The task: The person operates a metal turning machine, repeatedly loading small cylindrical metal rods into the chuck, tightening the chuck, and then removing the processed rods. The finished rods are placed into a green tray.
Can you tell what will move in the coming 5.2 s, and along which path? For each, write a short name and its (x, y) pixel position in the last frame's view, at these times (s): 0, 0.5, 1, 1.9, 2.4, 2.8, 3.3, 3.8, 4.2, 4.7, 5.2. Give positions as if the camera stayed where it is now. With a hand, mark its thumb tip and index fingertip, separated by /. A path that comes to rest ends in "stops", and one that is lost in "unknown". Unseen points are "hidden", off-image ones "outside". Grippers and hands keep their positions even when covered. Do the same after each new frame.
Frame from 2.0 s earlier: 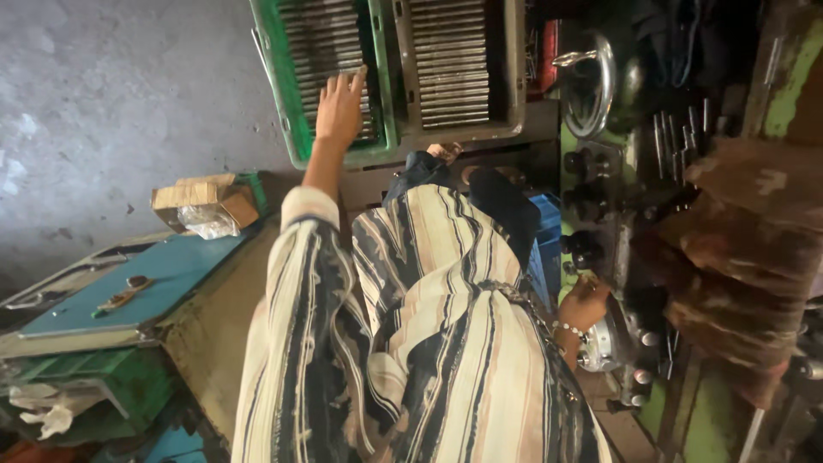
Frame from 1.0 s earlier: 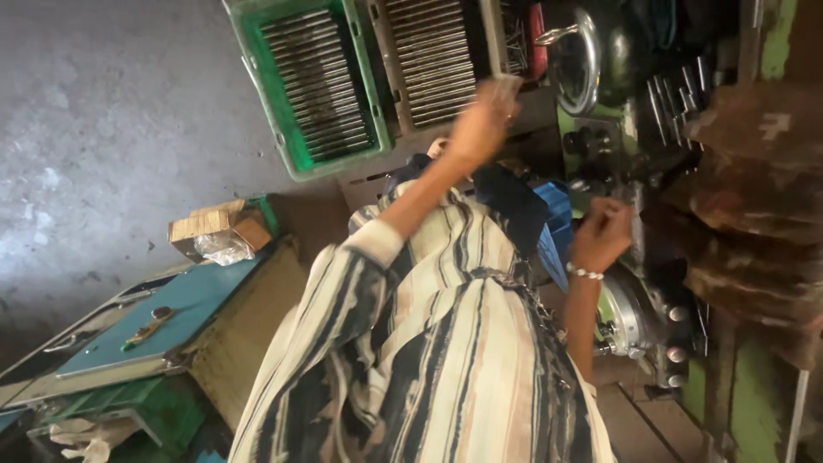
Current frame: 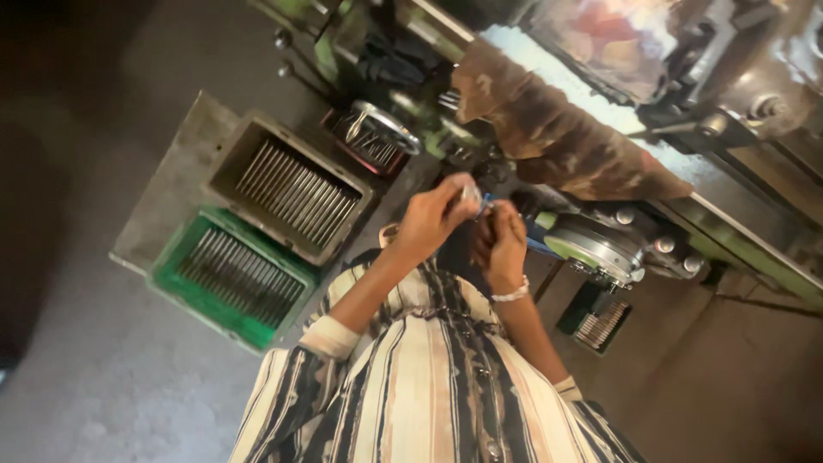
steel rod: (463, 199) (430, 187) (408, 232) (485, 197) (581, 112) (594, 95) (619, 68) outside (658, 12) outside outside
small metal clamp collar: (471, 194) (436, 181) (418, 189) (487, 148) (604, 84) (631, 53) (639, 16) hidden hidden hidden outside
small metal key wrench: (486, 210) (446, 203) (471, 193) (546, 165) (655, 120) (668, 75) hidden hidden hidden hidden hidden
left hand: (477, 207)/(472, 189) (441, 196)/(435, 192) (427, 188)/(425, 199) (510, 154)/(495, 170) (634, 113)/(607, 119) (651, 53)/(616, 77) (660, 7)/(648, 24) outside outside outside outside
right hand: (501, 211)/(489, 222) (462, 210)/(455, 223) (448, 207)/(451, 196) (538, 166)/(565, 176) (659, 117)/(652, 148) (678, 79)/(663, 103) (770, 68)/(759, 84) outside outside outside outside

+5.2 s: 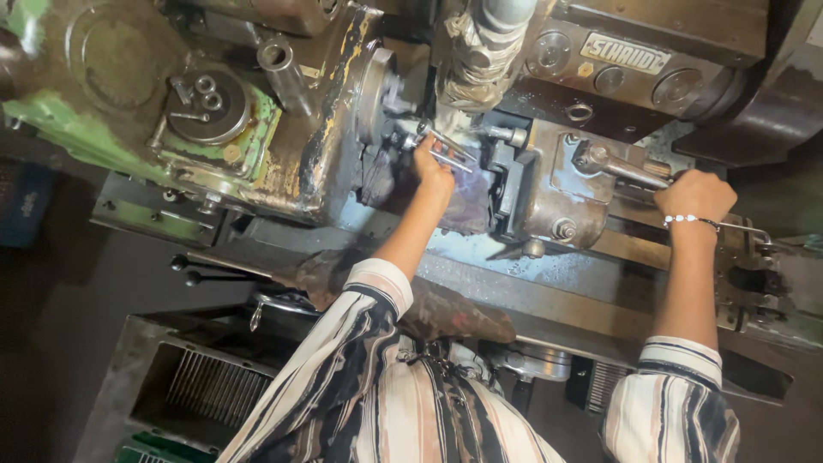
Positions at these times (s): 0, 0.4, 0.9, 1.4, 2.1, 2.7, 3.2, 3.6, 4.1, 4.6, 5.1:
steel rod: (447, 159) (447, 146) (439, 146) (442, 138) (443, 139) (432, 150) (335, 173) (235, 355) (299, 365) (251, 389) (269, 407)
steel rod: (449, 144) (451, 131) (447, 131) (447, 121) (447, 122) (445, 121) (445, 121) (445, 121) (445, 121) hidden hidden
small metal clamp collar: (411, 141) (409, 131) (401, 136) (405, 125) (414, 114) (409, 114) (409, 114) (409, 114) hidden hidden hidden
small metal clamp collar: hidden hidden hidden hidden (400, 133) (396, 137) (338, 157) (239, 345) (304, 356) (300, 406) (291, 353)
small metal key wrench: hidden hidden hidden hidden hidden hidden hidden hidden (337, 351) (362, 356) (386, 361)
left hand: (428, 120)/(427, 119) (424, 104)/(428, 105) (417, 107)/(420, 107) (422, 98)/(419, 100) (415, 100)/(421, 100) (405, 106)/(414, 103) (359, 172)/(345, 154) (265, 333)/(252, 342) (327, 355)/(308, 358) (316, 403)/(295, 402) (306, 352)/(304, 352)
right hand: (662, 191)/(682, 188) (661, 191)/(683, 187) (665, 191)/(681, 186) (668, 189)/(681, 185) (656, 206)/(677, 207) (717, 319)/(716, 321) (511, 298)/(512, 301) (401, 351)/(398, 341) (343, 343)/(338, 355) (332, 375)/(334, 390) (314, 355)/(314, 369)

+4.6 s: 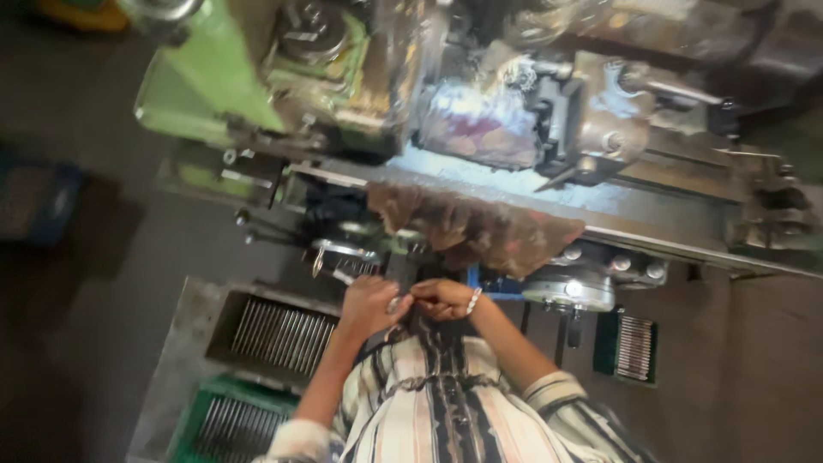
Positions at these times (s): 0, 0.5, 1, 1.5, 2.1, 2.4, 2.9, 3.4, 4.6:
steel rod: (354, 283) (359, 318) (309, 343) (292, 353) hidden hidden hidden hidden hidden
steel rod: hidden hidden hidden hidden hidden (262, 433) (354, 308) (410, 295) (382, 311)
small metal clamp collar: (393, 304) (371, 272) (305, 310) hidden hidden hidden (349, 275) (417, 277) (381, 303)
small metal key wrench: (436, 271) (457, 276) (478, 280) (502, 303) hidden hidden hidden (436, 291) (409, 304)
left hand: (409, 297)/(390, 298) (387, 268)/(381, 272) (326, 315)/(303, 302) (297, 338)/(286, 320) (285, 408)/(277, 395) (273, 419)/(268, 413) (337, 281)/(358, 281) (407, 275)/(422, 286) (399, 303)/(393, 305)
right hand: (412, 287)/(416, 297) (394, 270)/(394, 283) (469, 276)/(474, 275) (504, 299)/(510, 297) (482, 277)/(489, 275) (478, 283)/(481, 280) (431, 274)/(436, 273) (434, 293)/(440, 287) (413, 311)/(410, 301)

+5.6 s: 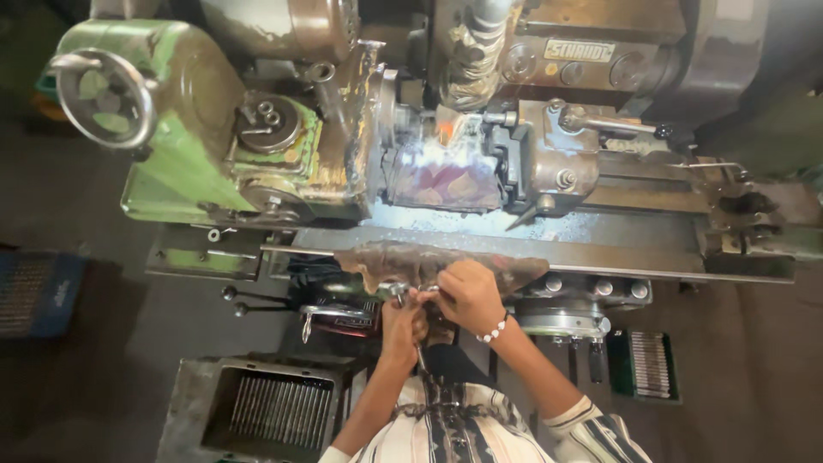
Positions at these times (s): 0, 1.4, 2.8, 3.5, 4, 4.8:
tailstock lever with black knob: (617, 125) (617, 125) (617, 125) (609, 140) (615, 128) (615, 134)
steel rod: (453, 116) (453, 116) (453, 116) (462, 117) (460, 135) (453, 127)
steel rod: (414, 337) (459, 249) (466, 208) (467, 127) (456, 122) (453, 116)
small metal clamp collar: hidden hidden (432, 102) (432, 109) (428, 135) (421, 134)
small metal clamp collar: (396, 292) (457, 207) (469, 165) (447, 133) (434, 115) (425, 115)
small metal key wrench: (428, 288) (494, 205) hidden hidden hidden hidden
left hand: (416, 290)/(427, 301) (470, 217)/(469, 226) (478, 162)/(476, 177) (453, 93)/(457, 91) (435, 108)/(435, 107) (429, 106)/(432, 104)
right hand: (431, 294)/(450, 291) (484, 204)/(510, 209) (553, 166)/(565, 183) (641, 149)/(651, 150) (635, 138)/(655, 132) (639, 146)/(656, 142)

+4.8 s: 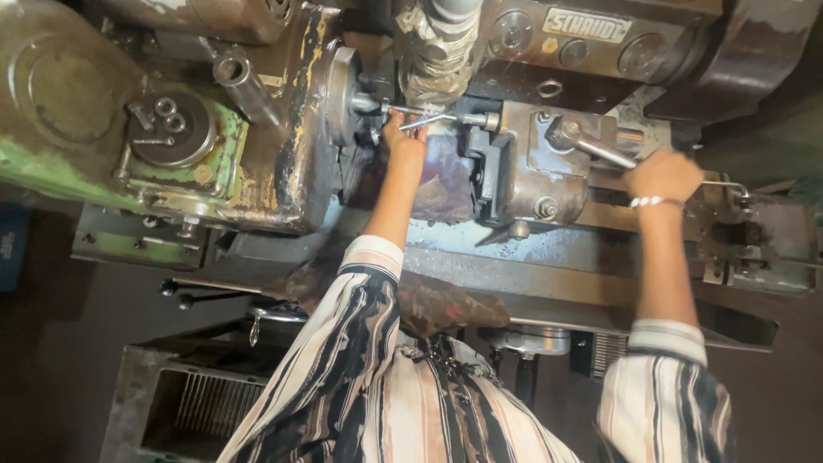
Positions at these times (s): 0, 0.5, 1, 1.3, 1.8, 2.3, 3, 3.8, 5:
steel rod: (419, 122) (423, 121) (423, 121) (417, 135) (398, 146) (257, 365) (281, 402) (220, 426) hidden
small metal clamp collar: (377, 135) (378, 134) (378, 135) (374, 128) (372, 106) (259, 355) (284, 394) hidden hidden
small metal key wrench: hidden hidden hidden (705, 210) hidden hidden (336, 353) hidden (398, 359)
left hand: (391, 96)/(394, 93) (389, 99)/(394, 95) (391, 99)/(394, 95) (374, 103)/(391, 100) (393, 94)/(390, 98) (285, 339)/(275, 337) (322, 368)/(298, 375) (305, 385)/(297, 392) (230, 442)/(210, 431)
right hand: (632, 170)/(653, 168) (638, 165)/(650, 169) (636, 172)/(652, 168) (690, 226)/(700, 229) (512, 288)/(519, 279) (375, 331)/(377, 331) (342, 345)/(342, 356) (330, 374)/(337, 394) (403, 355)/(408, 352)

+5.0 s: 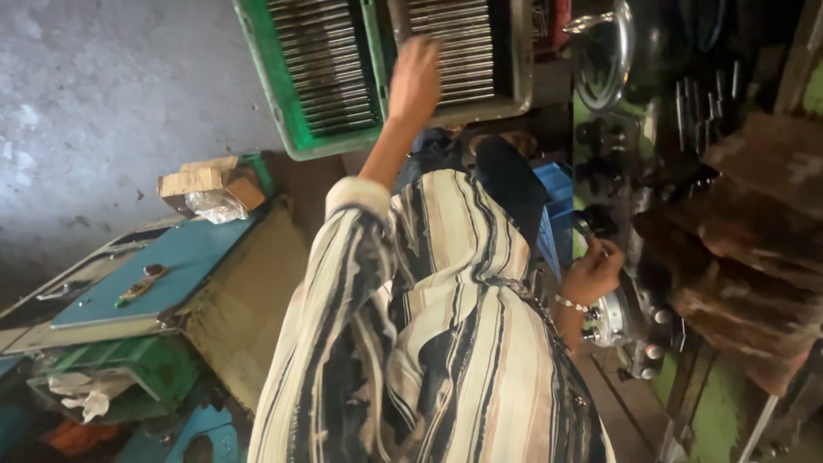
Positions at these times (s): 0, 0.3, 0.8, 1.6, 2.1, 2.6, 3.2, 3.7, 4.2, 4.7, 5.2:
steel rod: hidden hidden (330, 76) (592, 229) (609, 273) (622, 231) (528, 215) (518, 205) (577, 255) (738, 289) outside
small metal clamp collar: hidden hidden hidden (640, 225) (622, 277) (639, 236) (577, 199) (570, 206) (636, 234) (775, 287) outside
small metal key wrench: (585, 231) (583, 230) (580, 226) (631, 247) (611, 235) (595, 225) (590, 235) (623, 270) (667, 316) (782, 352) outside
left hand: (427, 63)/(435, 32) (349, 93)/(365, 65) (351, 77)/(343, 62) (637, 216)/(630, 226) (600, 295)/(620, 267) (627, 248)/(624, 234) (584, 208)/(567, 209) (573, 225)/(553, 217) (637, 257)/(611, 253) (770, 318)/(724, 307) outside
right hand: (596, 239)/(600, 243) (608, 239)/(612, 242) (587, 230)/(591, 231) (628, 254)/(637, 258) (596, 273)/(577, 266) (600, 245)/(581, 246) (581, 244)/(599, 244) (574, 259)/(586, 259) (649, 314)/(695, 327) (773, 347)/(779, 377) outside

